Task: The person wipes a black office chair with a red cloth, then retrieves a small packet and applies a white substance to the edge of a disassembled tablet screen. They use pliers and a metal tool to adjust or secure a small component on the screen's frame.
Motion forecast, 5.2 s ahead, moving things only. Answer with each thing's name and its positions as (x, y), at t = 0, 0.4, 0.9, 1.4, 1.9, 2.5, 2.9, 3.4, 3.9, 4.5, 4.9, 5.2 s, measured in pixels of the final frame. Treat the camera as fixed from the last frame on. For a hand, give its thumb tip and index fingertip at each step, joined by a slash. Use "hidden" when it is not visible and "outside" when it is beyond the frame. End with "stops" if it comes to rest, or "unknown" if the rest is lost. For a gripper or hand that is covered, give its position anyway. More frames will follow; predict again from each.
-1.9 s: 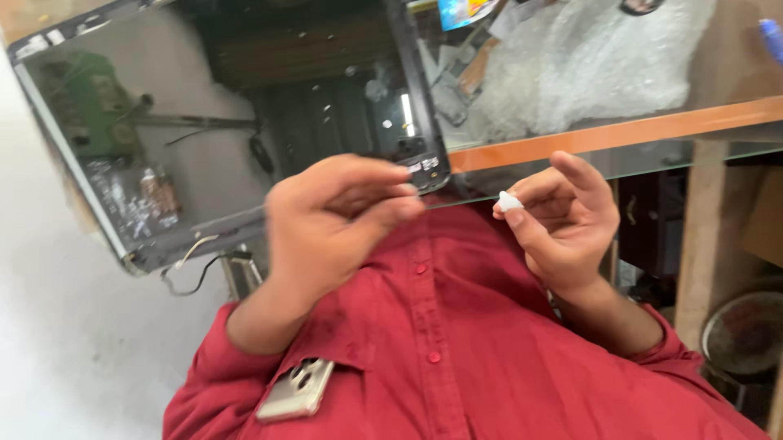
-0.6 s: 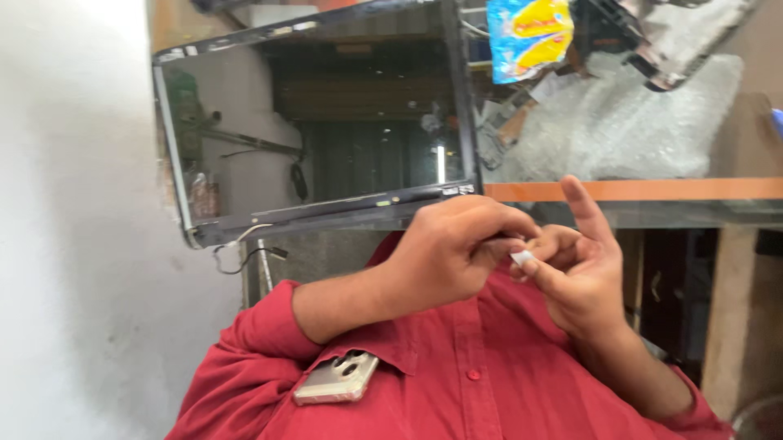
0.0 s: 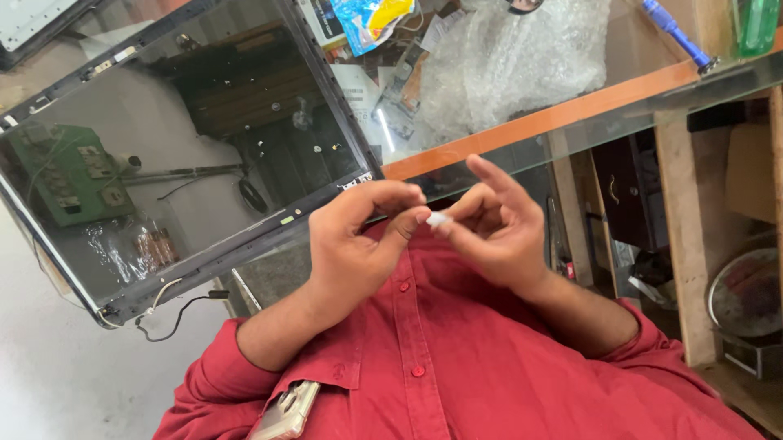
white paper scrap: (437, 220) (533, 113) (543, 107) stops
left hand: (420, 210)/(409, 194) (312, 208)/(303, 199) (299, 231)/(284, 223) (350, 313)/(342, 281) (424, 277)/(433, 261) (400, 249)/(409, 241) (349, 268)/(356, 260) (314, 283)/(329, 274) unknown
right hand: (450, 224)/(477, 156) (536, 132)/(567, 110) (477, 198)/(502, 197) (480, 194)/(504, 199) (452, 206)/(471, 203) (440, 218)/(440, 214) (402, 265)/(439, 261) (333, 311)/(333, 307) (329, 336)/(333, 330) (360, 293)/(362, 285) (395, 256)/(388, 240) (401, 272)/(400, 248)

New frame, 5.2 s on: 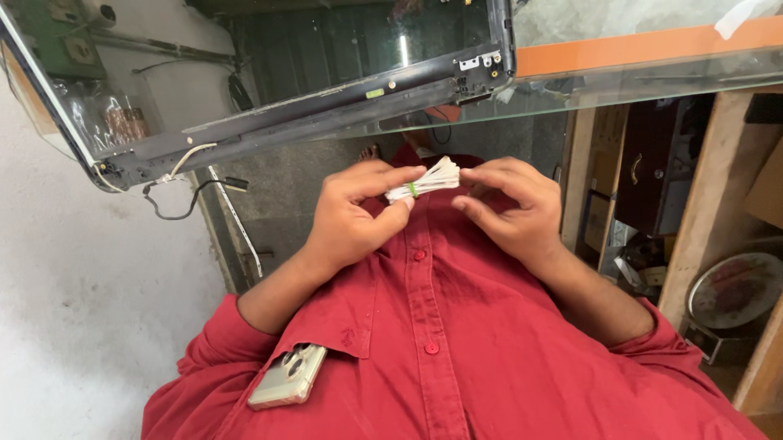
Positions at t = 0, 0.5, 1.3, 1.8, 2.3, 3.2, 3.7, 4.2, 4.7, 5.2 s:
bundle of cotton swabs with green band: (423, 182) (434, 186) (414, 182) (394, 178) (359, 194) (381, 197) (392, 198) hidden hidden hidden
single white cotton swab: hidden hidden hidden hidden hidden (434, 209) (610, 153) (537, 181) (486, 177) (477, 188)
left hand: (403, 201)/(417, 171) (420, 207)/(433, 174) (400, 199)/(428, 178) (393, 191)/(405, 187) (350, 197)/(367, 195) (410, 215)/(418, 210) (370, 181)/(377, 180) (359, 59)/(359, 46) (411, 157)/(408, 150) (464, 202)/(466, 192)
right hand: (458, 199)/(466, 170) (453, 192)/(472, 172) (433, 200)/(447, 193) (418, 215)/(433, 203) (442, 224)/(460, 224) (446, 212)/(452, 212) (608, 155)/(596, 175) (542, 184)/(527, 182) (491, 182)/(480, 181) (476, 192)/(474, 184)

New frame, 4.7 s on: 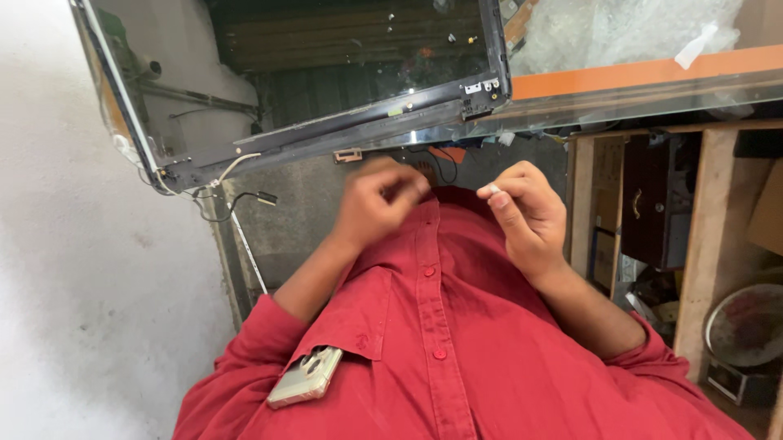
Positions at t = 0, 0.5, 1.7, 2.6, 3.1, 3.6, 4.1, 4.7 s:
single white cotton swab: (492, 189) (484, 198) (483, 218) (462, 206) (444, 210) (441, 210) (459, 186) (481, 196)
broken-off cotton swab half: hidden hidden hidden (514, 211) (546, 120) (491, 159) (534, 142) (608, 70)
left hand: (424, 174)/(421, 168) (473, 206)/(474, 197) (477, 218)/(474, 212) (447, 201)/(447, 201) (432, 209)/(429, 207) (428, 208)/(425, 205) (452, 189)/(450, 182) (471, 195)/(470, 191)
right hand: (496, 194)/(487, 194) (483, 204)/(482, 197) (491, 223)/(494, 219) (527, 212)/(527, 209) (554, 132)/(563, 139) (500, 166)/(509, 166) (540, 154)/(550, 157) (634, 96)/(634, 89)

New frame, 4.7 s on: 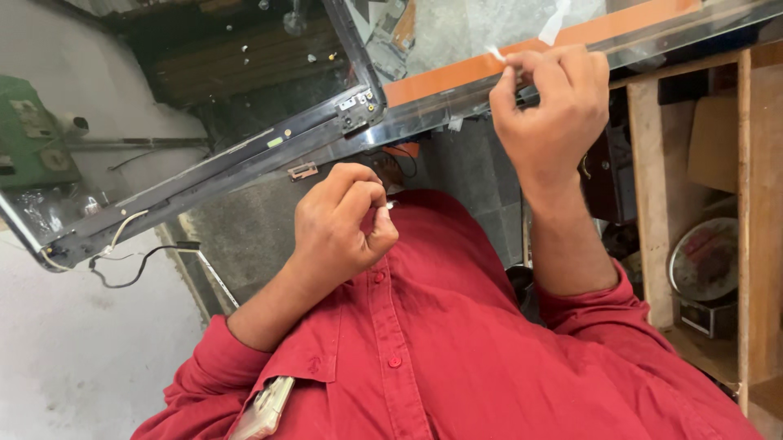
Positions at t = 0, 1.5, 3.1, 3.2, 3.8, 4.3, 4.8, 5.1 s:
single white cotton swab: (389, 205) hidden hidden hidden hidden (433, 181) stops
broken-off cotton swab half: (495, 54) (491, 71) (476, 73) stops
red-handled pliers: hidden hidden hidden outside (509, 72) (502, 72) (495, 64) (495, 64)
left hand: (380, 206)/(376, 202) (474, 154)/(466, 143) (466, 158)/(456, 146) (464, 160)/(454, 147) (432, 191)/(424, 181) (422, 177)/(419, 174) (420, 175)/(424, 175) (417, 181)/(419, 178)

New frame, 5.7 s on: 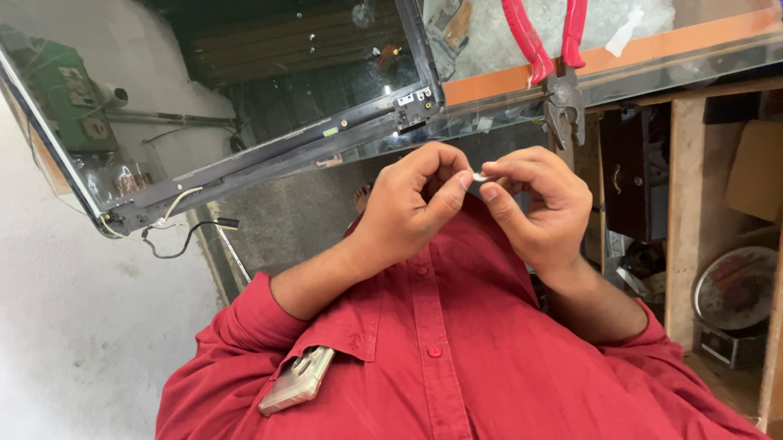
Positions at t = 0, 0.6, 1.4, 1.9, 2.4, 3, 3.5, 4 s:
single white cotton swab: (478, 177) (457, 188) (438, 192) (431, 199) (423, 212) (438, 218) (547, 138) (549, 144)
left hand: (464, 180)/(463, 176) (453, 195)/(449, 182) (428, 188)/(420, 181) (400, 198)/(391, 164) (410, 216)/(405, 204) (392, 190)/(391, 196) (409, 203)/(393, 208) (517, 138)/(514, 123)
right hand: (484, 185)/(490, 170) (464, 194)/(465, 182) (451, 204)/(450, 190) (438, 195)/(441, 184) (434, 215)/(439, 203) (448, 216)/(452, 211) (547, 143)/(555, 142) (544, 138)/(547, 147)

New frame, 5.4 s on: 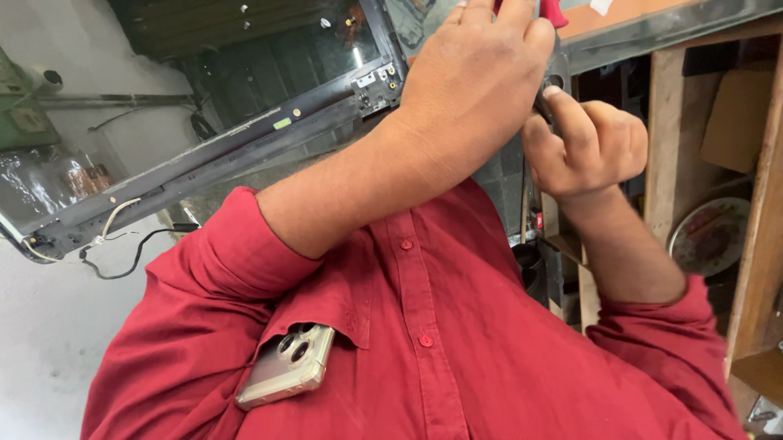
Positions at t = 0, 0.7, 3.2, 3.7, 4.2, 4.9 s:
red-handled pliers: (551, 31) (550, 37) hidden (541, 111) (530, 35) (530, 35)
right hand: (548, 106)/(540, 112) (542, 99)/(543, 104) (545, 91)/(546, 82) (590, 78)/(605, 67) (455, 171)/(480, 144) (387, 208)/(398, 195)

